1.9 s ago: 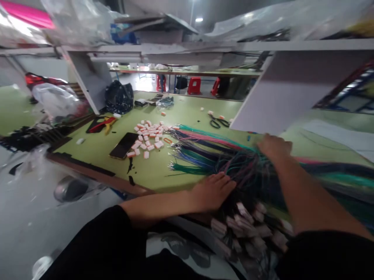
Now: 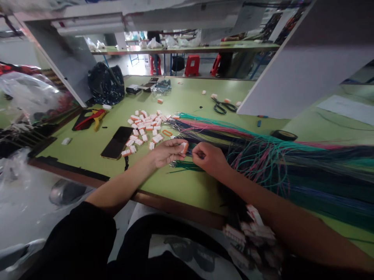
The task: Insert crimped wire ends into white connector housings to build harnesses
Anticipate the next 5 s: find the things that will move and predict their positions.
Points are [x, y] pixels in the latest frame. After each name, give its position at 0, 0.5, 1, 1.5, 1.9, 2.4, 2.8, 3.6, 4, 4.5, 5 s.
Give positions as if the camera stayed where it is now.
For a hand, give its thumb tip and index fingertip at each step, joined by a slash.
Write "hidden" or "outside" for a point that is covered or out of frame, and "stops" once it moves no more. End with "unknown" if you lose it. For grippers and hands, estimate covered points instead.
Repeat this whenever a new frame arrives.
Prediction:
white and orange connector housing: [184, 148] [184, 154] [184, 156] [185, 156] [184, 153] [177, 160] [178, 153] [181, 149] [181, 148] [182, 148] [179, 155]
green crimped wire: [195, 155] [191, 158] [190, 159] [190, 159] [189, 157] [189, 164] [189, 160] hidden hidden hidden hidden
blue crimped wire: hidden hidden hidden hidden hidden hidden [191, 146] [192, 151] [191, 152] [190, 152] [193, 157]
left hand: [185, 147]/[188, 143] [186, 152]/[187, 152] [186, 153]/[186, 152] [191, 154]/[187, 151] [190, 152]/[186, 149] [182, 167]/[178, 160] [184, 160]/[180, 152] [187, 154]/[184, 147] [187, 153]/[184, 146] [189, 154]/[184, 147] [187, 163]/[182, 156]
right hand: [196, 154]/[196, 157] [194, 156]/[193, 161] [193, 158]/[192, 163] [191, 159]/[191, 163] [191, 157]/[190, 160] [195, 155]/[194, 157] [194, 149]/[189, 147] [194, 151]/[193, 153] [194, 151]/[194, 154] [192, 153]/[193, 157] [196, 143]/[196, 148]

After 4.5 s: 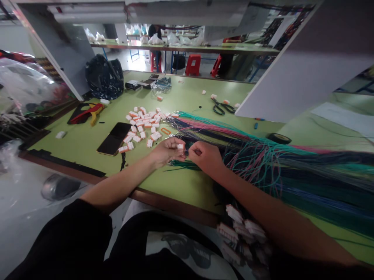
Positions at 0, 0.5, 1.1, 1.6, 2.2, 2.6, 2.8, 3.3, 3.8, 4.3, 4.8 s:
white and orange connector housing: [181, 146] [178, 153] [176, 151] [179, 147] [180, 147] [182, 150] [182, 151] [178, 156] [179, 149] stops
dark crimped wire: hidden hidden [197, 144] [190, 149] [189, 152] [189, 152] [188, 154] hidden hidden hidden hidden
dark crimped wire: hidden hidden hidden hidden hidden hidden hidden [200, 140] [190, 139] [190, 149] [189, 150]
left hand: [188, 152]/[183, 145] [185, 162]/[180, 154] [182, 157]/[179, 151] [183, 154]/[182, 145] [187, 154]/[183, 145] [189, 154]/[185, 149] [190, 156]/[185, 150] [184, 164]/[181, 156] [184, 155]/[183, 148] stops
right hand: [191, 152]/[191, 156] [194, 142]/[194, 147] [197, 144]/[197, 145] [191, 151]/[193, 153] [192, 153]/[191, 157] [190, 156]/[190, 159] [190, 155]/[190, 159] [203, 144]/[200, 146] [193, 143]/[191, 141] [193, 152]/[194, 156] [193, 151]/[193, 155]

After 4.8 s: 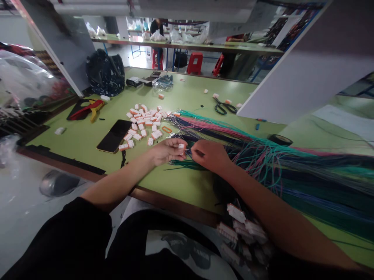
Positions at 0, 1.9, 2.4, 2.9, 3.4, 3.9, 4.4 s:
dark crimped wire: hidden [215, 134] [217, 139] [202, 142] [184, 146] [190, 151] [189, 151]
right hand: [195, 151]/[194, 155] [221, 132]/[223, 138] [216, 131]/[221, 137] unknown

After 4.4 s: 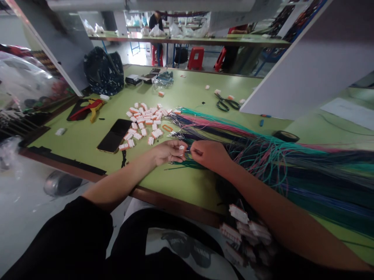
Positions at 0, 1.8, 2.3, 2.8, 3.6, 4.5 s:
grey crimped wire: hidden [216, 131] [222, 129] [256, 119] [196, 138] [194, 147]
right hand: [195, 151]/[194, 155] [219, 134]/[215, 135] [225, 129]/[222, 131] [254, 117]/[252, 128] [201, 140]/[197, 140] [198, 147]/[197, 150]

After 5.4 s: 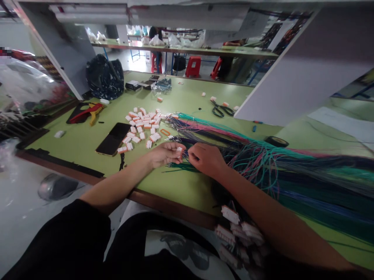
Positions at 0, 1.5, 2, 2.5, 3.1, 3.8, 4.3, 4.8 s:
pink crimped wire: hidden hidden [217, 129] [208, 134] [195, 143] [190, 147] stops
right hand: [192, 151]/[192, 158] [189, 152]/[190, 159] [220, 131]/[218, 131] unknown

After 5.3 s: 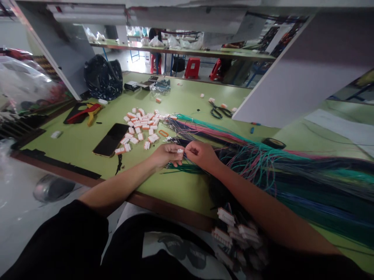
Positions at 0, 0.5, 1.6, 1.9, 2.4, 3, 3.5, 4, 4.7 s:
teal crimped wire: hidden [248, 126] [235, 113] [182, 143] [187, 143] [190, 145] [189, 146] [187, 148] hidden
left hand: [187, 156]/[185, 152] [183, 151]/[180, 146] [182, 151]/[179, 145] [183, 153]/[179, 147] [185, 153]/[181, 146] [186, 152]/[180, 145] [183, 151]/[181, 146] [184, 153]/[183, 148] [186, 148]/[187, 141]
right hand: [187, 153]/[187, 156] [245, 127]/[246, 131] [227, 114]/[224, 119] [181, 146]/[176, 144] [189, 143]/[188, 147] [195, 145]/[192, 148] [192, 146]/[190, 148] [189, 148]/[187, 151] [188, 155]/[187, 149]

